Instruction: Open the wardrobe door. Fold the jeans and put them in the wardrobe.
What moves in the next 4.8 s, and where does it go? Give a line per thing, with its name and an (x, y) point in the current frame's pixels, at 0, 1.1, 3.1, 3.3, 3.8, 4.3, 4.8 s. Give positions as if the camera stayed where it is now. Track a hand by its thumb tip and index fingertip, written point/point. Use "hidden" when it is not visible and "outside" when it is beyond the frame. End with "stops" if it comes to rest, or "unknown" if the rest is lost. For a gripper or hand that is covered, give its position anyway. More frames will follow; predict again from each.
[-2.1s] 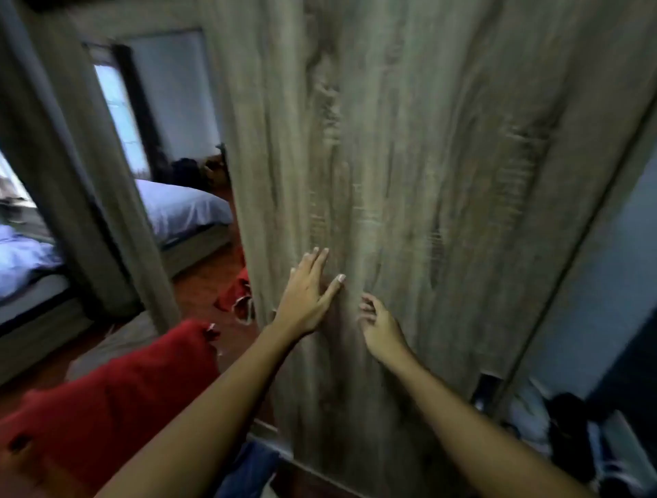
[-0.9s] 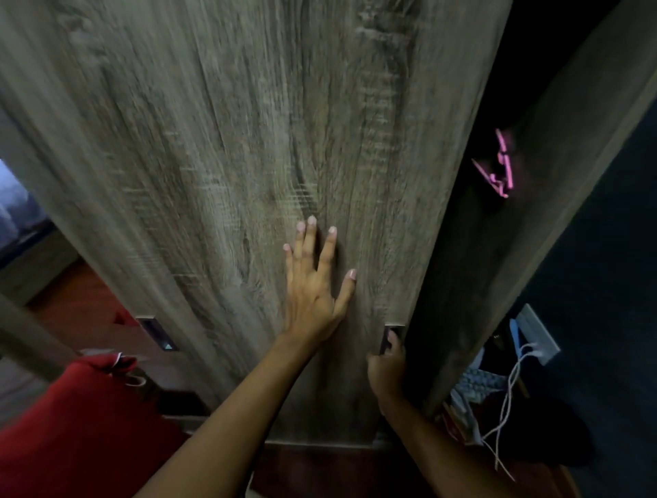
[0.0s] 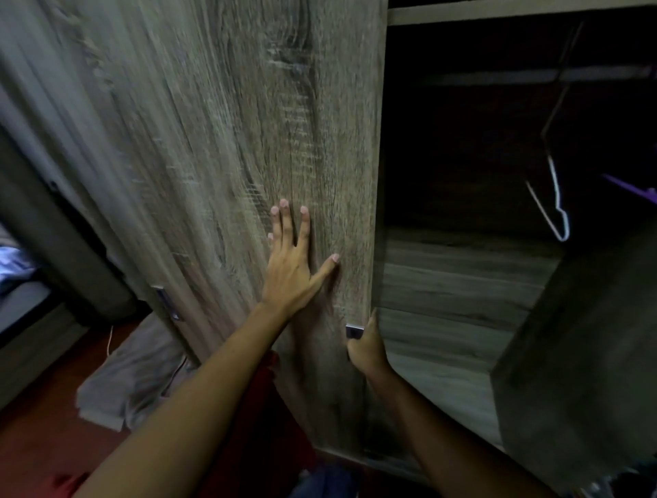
blue jeans: (323, 484) (323, 484) outside outside outside outside outside
left hand: (334, 254)/(298, 207) (309, 431)/(301, 422) outside outside unknown
right hand: (344, 340)/(376, 312) (357, 438)/(358, 419) outside outside outside/(220, 497) outside outside

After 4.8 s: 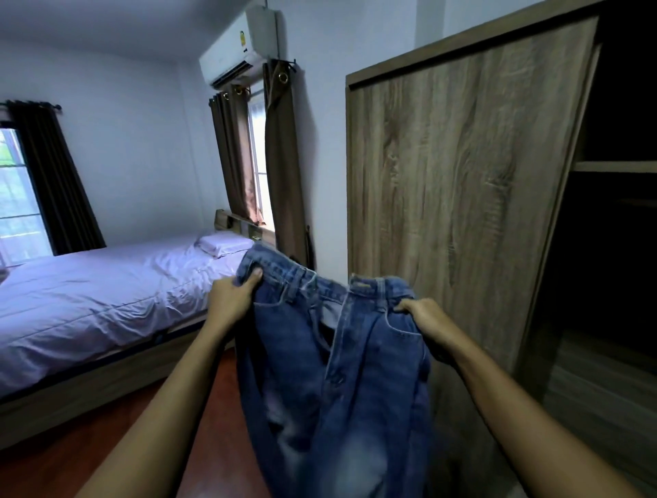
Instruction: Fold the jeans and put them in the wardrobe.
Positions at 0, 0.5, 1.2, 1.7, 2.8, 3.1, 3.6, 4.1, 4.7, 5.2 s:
blue jeans: (334, 390) (339, 362) (331, 366) (336, 368) (304, 272) (356, 329) (394, 338) (490, 336) (479, 332) (506, 319)
left hand: (262, 272)/(260, 295) (284, 251)/(274, 285) (312, 241)/(323, 267) (334, 250)/(337, 251) (244, 175)/(266, 192) (309, 263)/(320, 258) (349, 249)/(349, 251) (406, 225)/(393, 208) (404, 216)/(403, 227) (432, 238)/(396, 234)
right hand: (391, 315)/(387, 325) (375, 273)/(372, 291) (334, 242)/(334, 266) (321, 185)/(306, 223) (355, 125)/(337, 152) (384, 170)/(366, 194) (442, 294)/(423, 265) (493, 250)/(508, 237) (502, 255)/(504, 237) (531, 201)/(520, 189)

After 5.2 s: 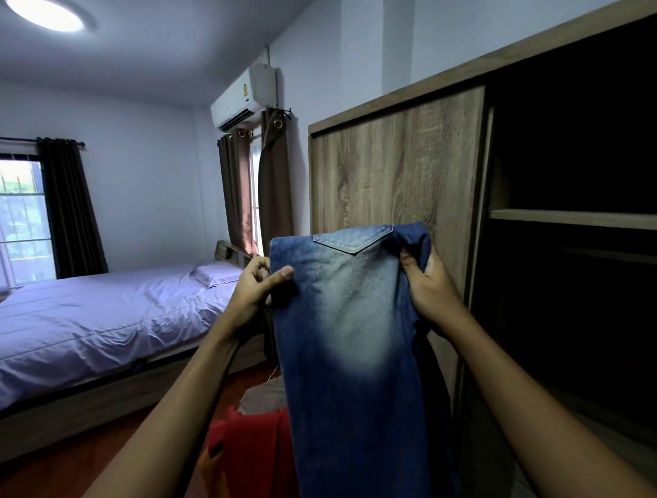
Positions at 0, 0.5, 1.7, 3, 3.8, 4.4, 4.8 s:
blue jeans: (354, 359) (376, 356) (365, 367) (337, 369) (357, 365) (368, 363) (357, 353)
left hand: (301, 277)/(293, 272) (339, 299)/(345, 299) (310, 306)/(309, 271) (289, 256)/(288, 278) (305, 245)/(295, 238) (322, 338)/(321, 295) (293, 303)/(290, 227)
right hand: (402, 245)/(399, 234) (434, 243)/(417, 244) (416, 280)/(402, 282) (407, 278)/(423, 245) (407, 295)/(401, 293) (415, 276)/(398, 284) (411, 259)/(393, 274)

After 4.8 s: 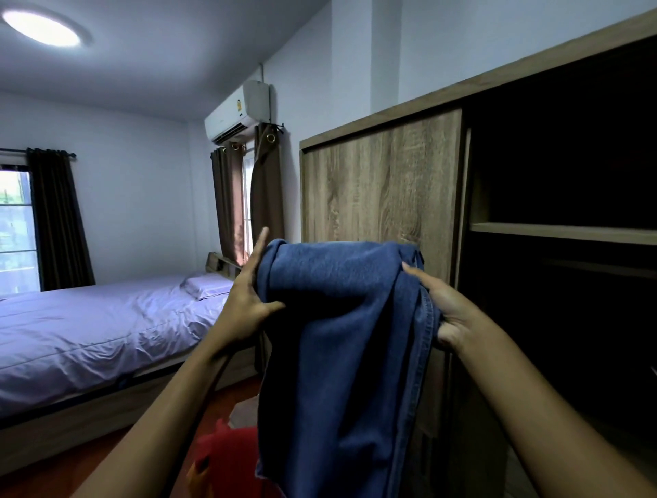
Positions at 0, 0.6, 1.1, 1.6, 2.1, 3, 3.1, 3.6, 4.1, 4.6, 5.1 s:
blue jeans: (344, 359) (341, 363) (335, 360) (321, 359) (333, 368) (358, 345) (360, 340) (349, 309) (346, 350) (366, 358) (438, 459)
left hand: (282, 311)/(280, 238) (278, 292)/(292, 268) (284, 245)/(294, 257) (263, 239)/(280, 256) (283, 252)/(299, 269) (314, 298)/(315, 293) (323, 283)/(322, 281) (302, 247)/(304, 263) (313, 346)/(295, 299) (315, 332)/(317, 309) (397, 436)/(400, 388)
right hand: (395, 269)/(378, 283) (409, 272)/(394, 277) (413, 287)/(406, 281) (392, 307)/(385, 294) (386, 298)/(397, 279) (430, 269)/(407, 280) (428, 265)/(406, 269) (408, 303)/(405, 297) (403, 345)/(398, 352) (404, 341)/(419, 336) (469, 454)/(491, 437)

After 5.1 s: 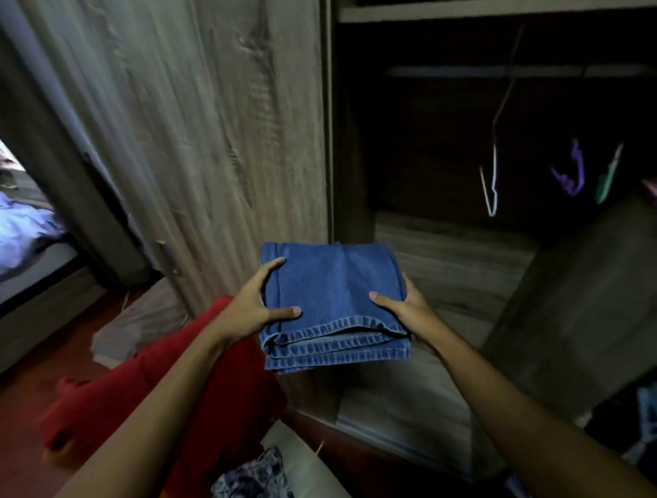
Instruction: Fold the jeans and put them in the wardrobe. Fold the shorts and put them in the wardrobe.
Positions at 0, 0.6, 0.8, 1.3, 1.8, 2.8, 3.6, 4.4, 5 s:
blue jeans: (334, 303) (388, 379) (384, 399) (381, 395) (380, 389) (380, 389) (380, 389) hidden hidden
black-and-white elephant-print shorts: (255, 477) (255, 477) (255, 477) (255, 477) (255, 477) outside (223, 378) (159, 278) (166, 256)
left hand: (300, 313)/(289, 261) (365, 380)/(367, 353) (362, 396)/(366, 371) (360, 388)/(362, 368) (332, 417)/(332, 406) (271, 475)/(261, 459) (177, 344)/(183, 321) outside (31, 92)/outside
right hand: (369, 296)/(381, 271) (417, 375)/(428, 366) (414, 398)/(422, 390) (407, 403)/(414, 396) (353, 414)/(351, 411) outside (243, 375)/(243, 366) (190, 148)/(230, 143) (95, 92)/(119, 66)

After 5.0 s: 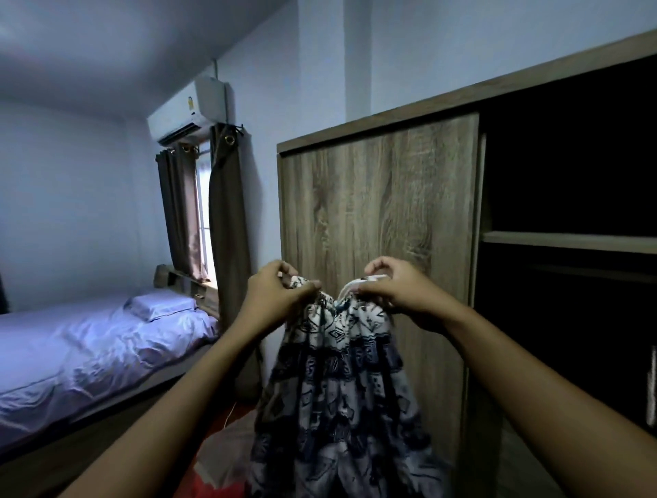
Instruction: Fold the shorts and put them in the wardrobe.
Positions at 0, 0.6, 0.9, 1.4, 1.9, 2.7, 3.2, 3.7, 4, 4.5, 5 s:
black-and-white elephant-print shorts: (339, 390) (320, 375) (328, 385) (346, 411) (357, 409) (325, 382) (332, 426) (332, 382) (352, 358) (400, 404) outside
left hand: (318, 285)/(294, 283) (321, 274)/(325, 259) (312, 296)/(314, 274) (304, 374)/(308, 382) (286, 442)/(283, 447) (261, 338)/(276, 342) (283, 366)/(291, 371) (286, 340)/(285, 327) (320, 323)/(306, 304) (367, 383)/(350, 355) (464, 496)/(447, 451)
right hand: (354, 292)/(364, 278) (347, 287)/(353, 240) (349, 296)/(347, 282) (372, 313)/(372, 301) (379, 292)/(377, 287) (414, 288)/(383, 303) (384, 372)/(374, 359) (408, 345)/(397, 317) (411, 316)/(411, 291) (452, 375)/(460, 342) (556, 487)/(555, 463)

